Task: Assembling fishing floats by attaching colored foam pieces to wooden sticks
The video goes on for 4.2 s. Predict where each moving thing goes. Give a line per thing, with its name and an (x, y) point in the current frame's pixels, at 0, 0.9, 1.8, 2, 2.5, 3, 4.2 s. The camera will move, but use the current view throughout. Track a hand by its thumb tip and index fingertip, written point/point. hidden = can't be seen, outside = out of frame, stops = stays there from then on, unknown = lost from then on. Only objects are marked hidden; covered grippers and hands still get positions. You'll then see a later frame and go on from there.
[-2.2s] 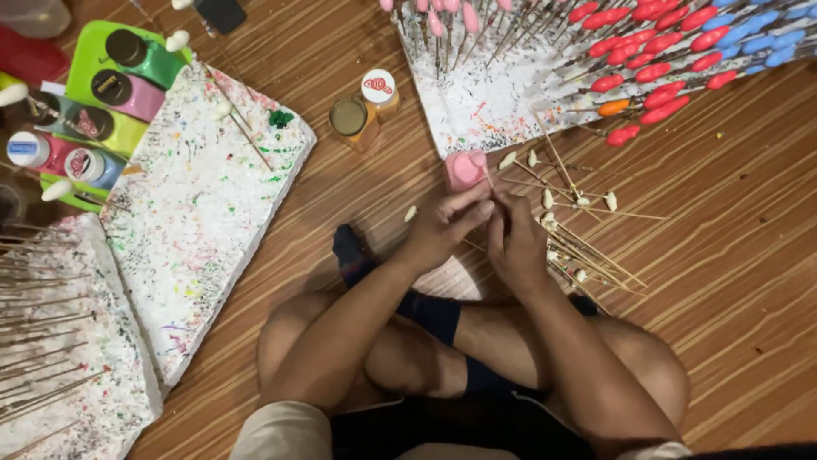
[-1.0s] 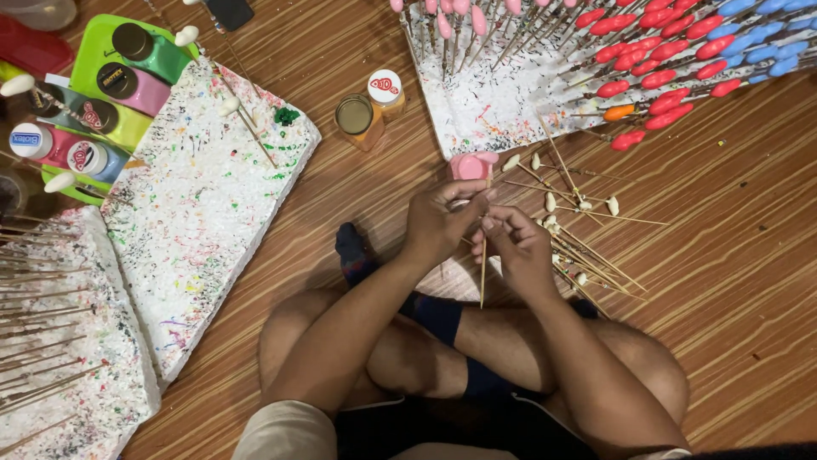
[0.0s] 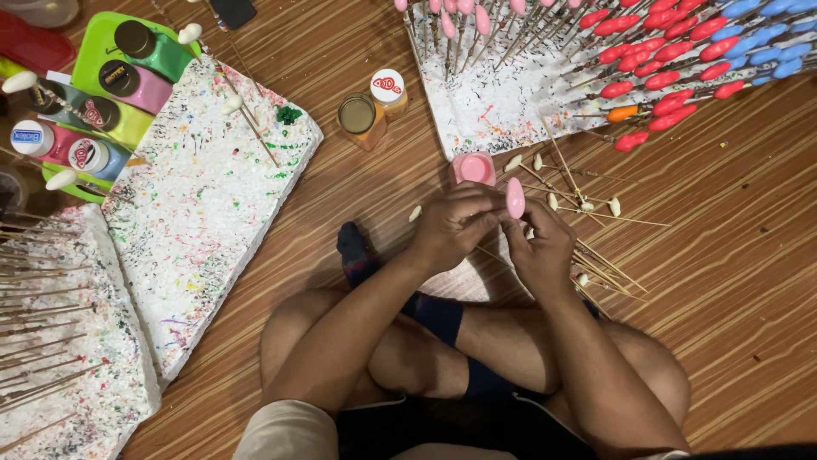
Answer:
pink foam float on a wooden stick: (514, 198) (419, 49) (411, 7) (413, 10) (418, 10) (423, 16) (429, 22)
left hand: (501, 211)/(509, 206) (430, 86)/(426, 76) (421, 44)/(422, 37) (421, 48)/(423, 40) (422, 51)/(424, 42) (427, 60)/(428, 47) (477, 171)/(482, 149)
right hand: (502, 211)/(504, 209) (510, 141)/(510, 124) (489, 128)/(499, 115) (486, 129)/(497, 115) (486, 128)/(497, 113) (494, 133)/(503, 114) (593, 188)/(590, 178)

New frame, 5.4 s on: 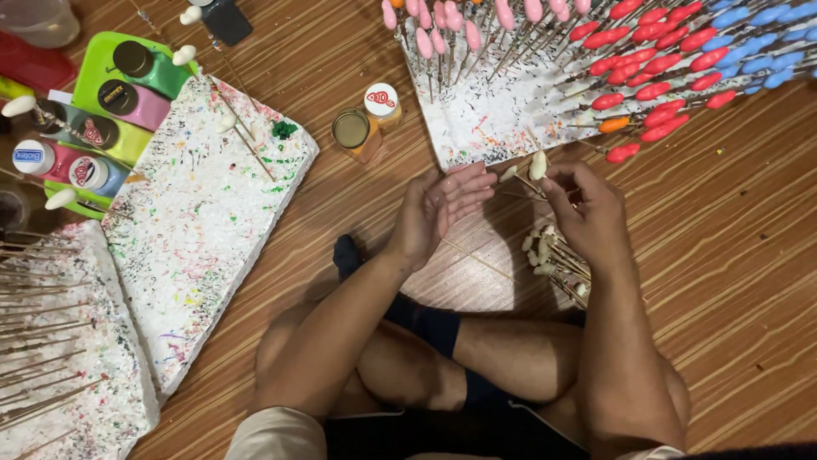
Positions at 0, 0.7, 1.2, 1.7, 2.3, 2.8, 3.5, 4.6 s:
white foam float on a wooden stick: (537, 166) (481, 183) (491, 188) (470, 205) (479, 199) (461, 213) (485, 190) (523, 174)
left hand: (425, 164)/(482, 161) (462, 175)/(486, 181) (443, 175)/(492, 163) (441, 180)/(484, 167) (434, 182)/(478, 165) (433, 180)/(477, 164) (445, 177)/(484, 167) (452, 169)/(469, 164)
right hand: (545, 186)/(547, 177) (496, 199)/(492, 192) (504, 200)/(502, 194) (484, 212)/(483, 206) (496, 209)/(495, 201) (474, 216)/(474, 209) (499, 201)/(500, 194) (531, 187)/(522, 185)

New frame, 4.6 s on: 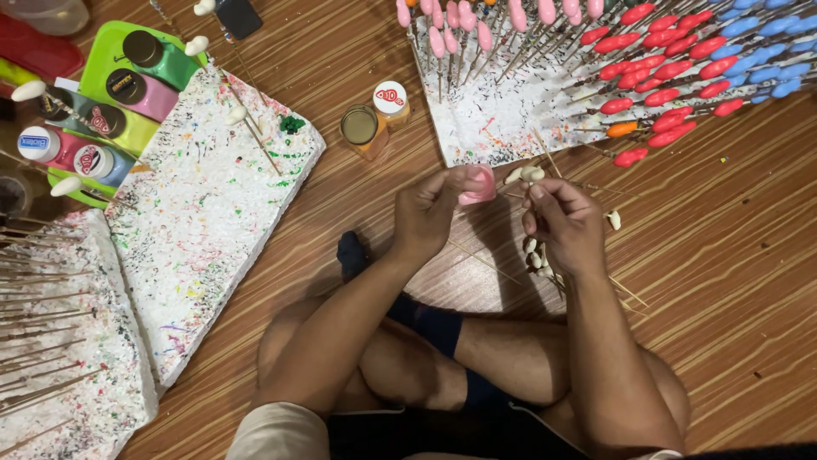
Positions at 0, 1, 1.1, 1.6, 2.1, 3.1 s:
white foam float on a wooden stick: (532, 175) (508, 201) (507, 207) (506, 210) (506, 218) (513, 188)
left hand: (461, 168)/(478, 164) (489, 203)/(489, 188) (485, 202)/(491, 190) (492, 207)/(493, 196) (486, 199)/(494, 202) (497, 191)/(495, 178)
right hand: (540, 188)/(531, 186) (512, 207)/(511, 203) (509, 213)/(509, 207) (511, 213)/(514, 208) (514, 222)/(513, 216) (523, 205)/(518, 197)

